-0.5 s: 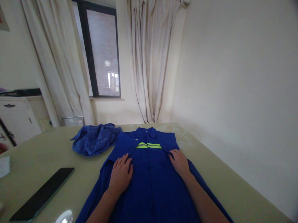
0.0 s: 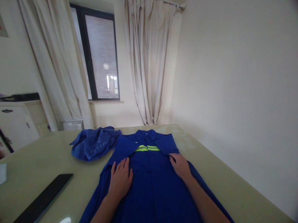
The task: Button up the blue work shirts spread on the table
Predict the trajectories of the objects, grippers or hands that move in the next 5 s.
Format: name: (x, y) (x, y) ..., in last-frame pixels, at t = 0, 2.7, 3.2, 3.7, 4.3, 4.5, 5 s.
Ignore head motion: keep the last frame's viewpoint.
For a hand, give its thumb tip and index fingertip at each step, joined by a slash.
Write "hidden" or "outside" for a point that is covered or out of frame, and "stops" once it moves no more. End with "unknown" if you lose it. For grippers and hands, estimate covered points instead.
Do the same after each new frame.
blue long-sleeved work shirt: (150, 175) (144, 199) (146, 212) (138, 183) (136, 180) (138, 179) (141, 182)
right hand: (170, 155)/(167, 155) (234, 216)/(218, 197) (248, 217)/(238, 211) (185, 143)/(180, 138) (173, 155)/(179, 153) (177, 155)/(178, 153) (192, 163)/(190, 163)

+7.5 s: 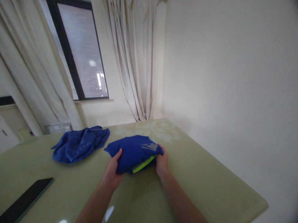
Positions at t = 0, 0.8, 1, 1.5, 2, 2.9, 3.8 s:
blue long-sleeved work shirt: (135, 153) (125, 162) (123, 163) (122, 166) (135, 175) (145, 146) (157, 130)
left hand: (124, 149)/(123, 147) (124, 158)/(123, 156) (119, 159)/(121, 159) (124, 165)/(122, 154) (146, 187)/(150, 175) (102, 162)/(100, 154) (96, 157)/(93, 154)
right hand: (153, 152)/(153, 141) (155, 152)/(152, 144) (155, 157)/(149, 145) (152, 160)/(150, 148) (144, 157)/(146, 148) (151, 154)/(148, 150) (148, 162)/(148, 154)

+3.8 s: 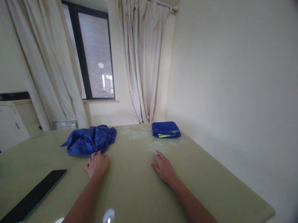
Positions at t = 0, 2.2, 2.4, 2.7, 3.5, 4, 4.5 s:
blue short-sleeved work shirt: (89, 139) (147, 203) (141, 192) (139, 187) (137, 175) (133, 159) (131, 161)
left hand: (104, 155)/(101, 151) (119, 187)/(129, 177) (94, 179)/(102, 171) (94, 164)/(96, 166) (118, 156)/(115, 143) (119, 171)/(118, 162) (131, 188)/(132, 176)
right hand: (154, 164)/(153, 155) (156, 157)/(153, 153) (173, 144)/(166, 137) (188, 138)/(179, 132) (161, 141)/(159, 135) (149, 160)/(151, 153) (151, 154)/(151, 152)

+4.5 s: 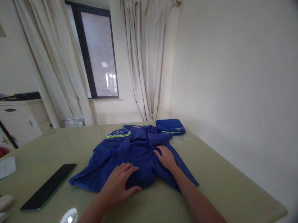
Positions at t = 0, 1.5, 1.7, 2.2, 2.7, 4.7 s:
blue short-sleeved work shirt: (136, 156) (137, 168) (137, 168) (134, 161) (135, 171) (139, 174)
left hand: (136, 181)/(137, 170) (127, 176)/(129, 177) (125, 173)/(125, 173) (129, 192)/(127, 192) (122, 206)/(127, 190) (109, 156)/(109, 146)
right hand: (155, 150)/(155, 148) (166, 154)/(164, 152) (167, 152)/(165, 150) unknown

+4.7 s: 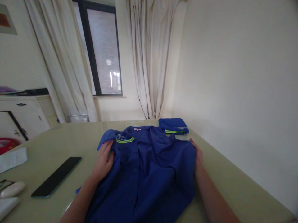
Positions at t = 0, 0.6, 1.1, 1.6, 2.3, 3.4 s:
blue short-sleeved work shirt: (141, 170) (140, 170) (139, 171) (146, 180) (144, 170) (138, 151)
left hand: (112, 151)/(113, 141) (103, 148)/(100, 143) (134, 211)/(137, 190) (110, 196)/(115, 184) (141, 191)/(136, 168) (129, 170)/(137, 163)

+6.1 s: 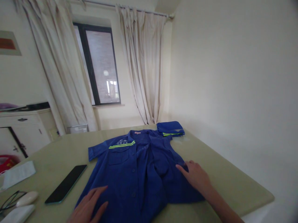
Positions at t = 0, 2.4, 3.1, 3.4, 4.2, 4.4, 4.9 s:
blue short-sleeved work shirt: (137, 170) (136, 176) (137, 173) (139, 169) (134, 151) stops
left hand: (111, 199)/(114, 185) (135, 162)/(137, 157) (142, 162)/(140, 154) (141, 155)/(138, 149) (138, 162)/(139, 154) (134, 156)/(136, 151) (140, 171)/(141, 168)
right hand: (176, 166)/(181, 167) (176, 209)/(170, 198) (163, 148)/(168, 143) (154, 150)/(155, 143) (140, 166)/(138, 162) (136, 178)/(136, 167) (143, 159)/(145, 164)

